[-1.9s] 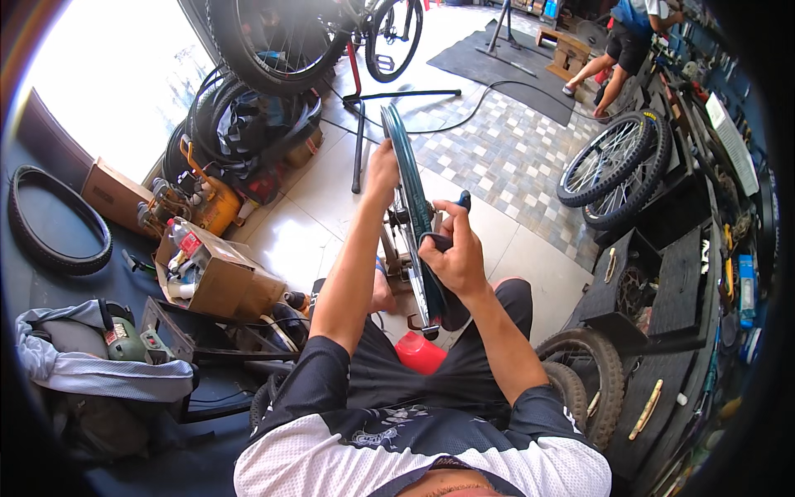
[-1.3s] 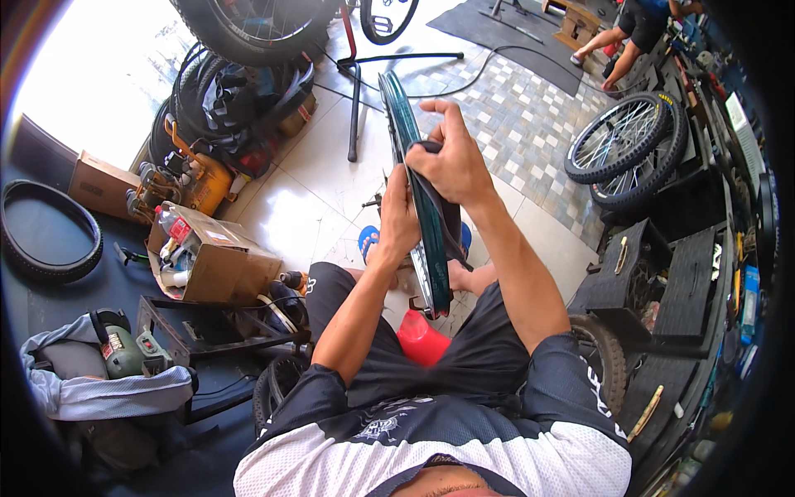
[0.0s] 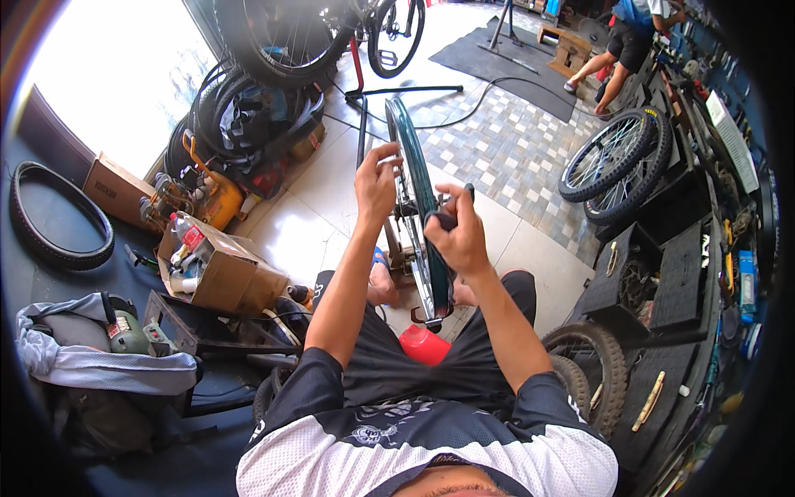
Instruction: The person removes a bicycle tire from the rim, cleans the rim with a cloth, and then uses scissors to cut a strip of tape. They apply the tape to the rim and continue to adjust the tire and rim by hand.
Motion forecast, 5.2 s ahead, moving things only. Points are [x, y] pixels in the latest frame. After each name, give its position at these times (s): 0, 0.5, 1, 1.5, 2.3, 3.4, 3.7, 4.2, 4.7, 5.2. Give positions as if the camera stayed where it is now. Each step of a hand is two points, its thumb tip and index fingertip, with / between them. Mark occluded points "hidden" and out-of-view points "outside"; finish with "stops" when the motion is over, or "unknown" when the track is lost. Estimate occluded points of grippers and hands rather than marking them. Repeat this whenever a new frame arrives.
dark gray-purple cloth: [442, 248] [442, 254] [446, 234] [440, 217] [443, 262] [449, 233] [444, 225] [451, 252] [455, 261] [447, 249]
left hand: [385, 164]/[395, 148] [395, 152]/[404, 147] [411, 205]/[416, 197] [417, 258]/[423, 244] [389, 165]/[410, 164] [410, 220]/[426, 219] [407, 215]/[426, 216] [402, 218]/[420, 211] [403, 214]/[422, 208] [405, 223]/[424, 212]
right hand: [431, 218]/[443, 190] [428, 231]/[441, 201] [421, 181]/[434, 154] [412, 157]/[425, 135] [431, 253]/[438, 217] [410, 184]/[430, 143] [411, 183]/[420, 150] [410, 211]/[423, 171] [419, 231]/[428, 179] [416, 213]/[426, 177]

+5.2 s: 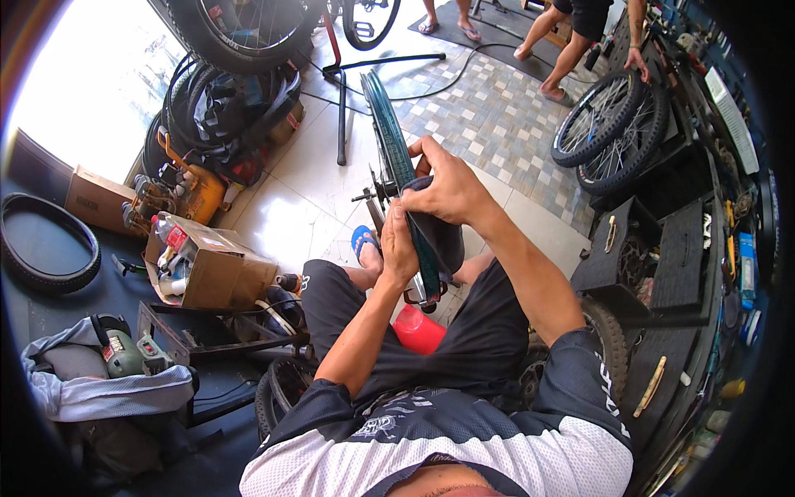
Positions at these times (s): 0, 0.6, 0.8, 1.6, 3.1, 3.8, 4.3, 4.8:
dark gray-purple cloth: [440, 236] [439, 208] [457, 204] [461, 279] [388, 285] [403, 234] [400, 235] [398, 239]
left hand: [393, 209]/[413, 194] [390, 201]/[412, 199] [388, 199]/[413, 198] [419, 245]/[400, 202] [388, 268]/[366, 267] [413, 212]/[399, 206] [412, 200]/[398, 196] [415, 197]/[396, 196]
right hand: [403, 199]/[414, 157] [400, 152]/[415, 131] [457, 146]/[456, 145] [441, 251]/[456, 249] [413, 173]/[411, 152] [430, 179]/[411, 160] [438, 172]/[409, 158] [439, 169]/[411, 155]

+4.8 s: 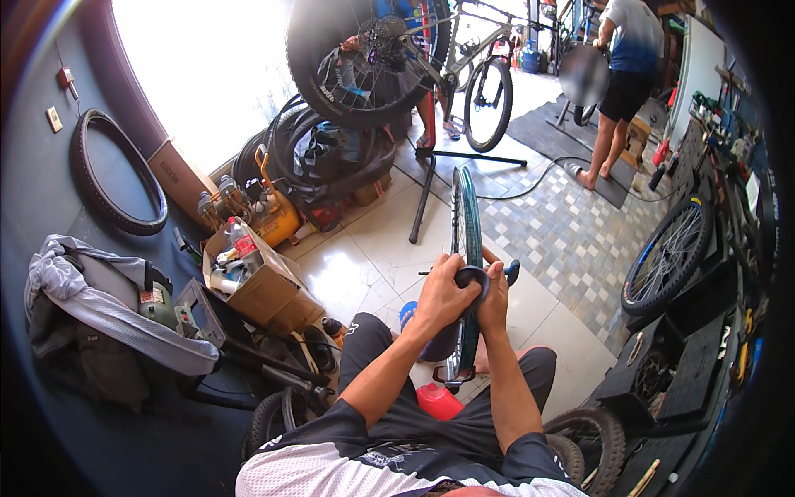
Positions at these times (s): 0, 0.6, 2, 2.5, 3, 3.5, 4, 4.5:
dark gray-purple cloth: [452, 311] [455, 308] [456, 305] [453, 303] [454, 271] [449, 246] [444, 236] [448, 248]
left hand: [476, 280]/[461, 276] [476, 271]/[468, 264] [472, 266]/[458, 262] [474, 260]/[457, 256] [473, 225]/[466, 221] [473, 191]/[473, 191] [472, 181]/[470, 182] [477, 194]/[476, 195]
right hand: [501, 262]/[481, 246] [501, 258]/[480, 243] [494, 257]/[474, 245] [492, 261]/[473, 247] [483, 281]/[471, 267] [479, 311]/[474, 290] [470, 351]/[465, 341] [455, 260]/[485, 242]

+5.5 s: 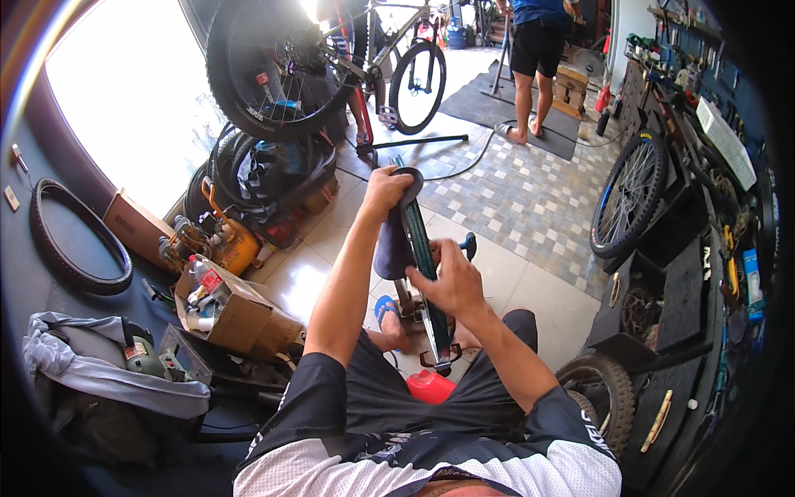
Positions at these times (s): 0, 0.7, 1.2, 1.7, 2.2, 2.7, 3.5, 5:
dark gray-purple cloth: [395, 230] [396, 222] [416, 252] [405, 245] [402, 239] [404, 258] [397, 219] [398, 220]
left hand: [411, 178]/[412, 179] [409, 171]/[410, 173] [423, 221]/[414, 218] [416, 190]/[417, 191] [418, 190]/[419, 191] [414, 198]/[410, 200] [412, 164]/[412, 165] [410, 166]/[412, 167]
right hand: [411, 272]/[436, 251] [425, 329]/[448, 316] [412, 270]/[438, 248] [426, 325]/[449, 307] [423, 330]/[447, 308] [419, 292]/[441, 271] [431, 346]/[449, 335] [429, 327]/[449, 318]

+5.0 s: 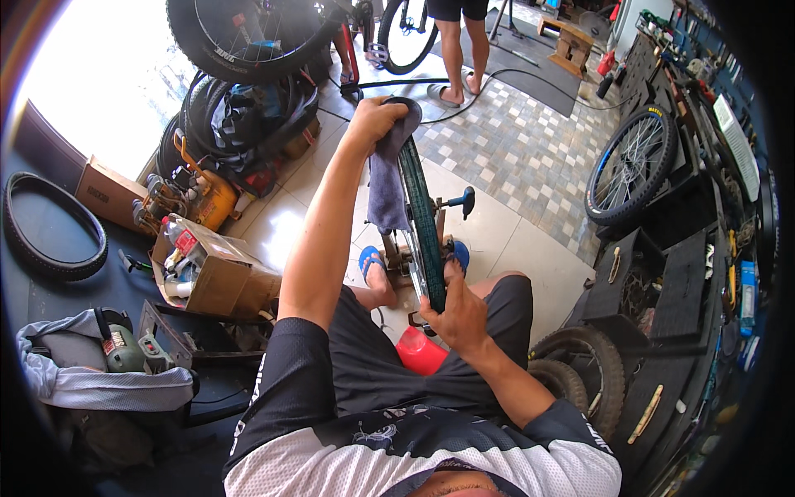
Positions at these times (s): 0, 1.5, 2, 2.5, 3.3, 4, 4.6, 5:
dark gray-purple cloth: [389, 171] [405, 232] [408, 218] [408, 211] [422, 325] [451, 222] [462, 272] [450, 242]
left hand: [406, 110]/[406, 110] [407, 164]/[393, 172] [413, 176]/[396, 178] [407, 166]/[400, 172] [440, 313]/[433, 301] [402, 198]/[432, 210] [399, 199]/[435, 208] [409, 234]/[436, 233]
right hand: [424, 297]/[446, 287] [423, 296]/[442, 279] [423, 294]/[441, 277] [423, 292]/[441, 273] [435, 318]/[441, 292] [415, 175]/[424, 158] [432, 234]/[438, 192] [419, 206]/[433, 164]

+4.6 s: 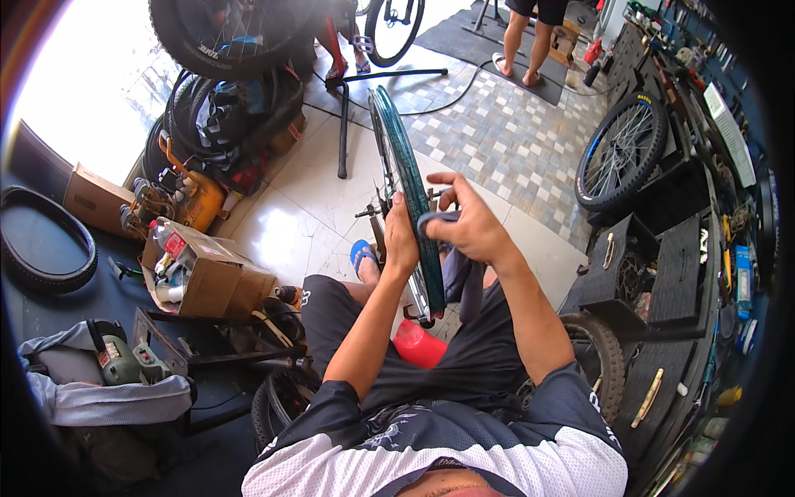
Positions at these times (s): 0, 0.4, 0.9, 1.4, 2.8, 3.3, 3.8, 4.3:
bicycle wheel with teal rim tape: [406, 204] [406, 200] [409, 202] [408, 208] [408, 216] [421, 219] [407, 209] [401, 210]
dark gray-purple cloth: [460, 263] [445, 233] [438, 190] [454, 295] [516, 303] [566, 315] [649, 273] [633, 288]
left hand: [393, 191]/[429, 199] [403, 226]/[430, 224] [420, 273]/[441, 255] [407, 233]/[431, 233] [357, 205]/[369, 192] [352, 189]/[367, 178] [315, 95]/[316, 84] [380, 106]/[359, 94]
right hand: [428, 226]/[432, 183] [414, 197]/[427, 155] [403, 141]/[423, 121] [434, 263]/[449, 230] [498, 317]/[524, 284] [578, 290]/[582, 275] [650, 249]/[655, 261] [659, 292]/[681, 285]

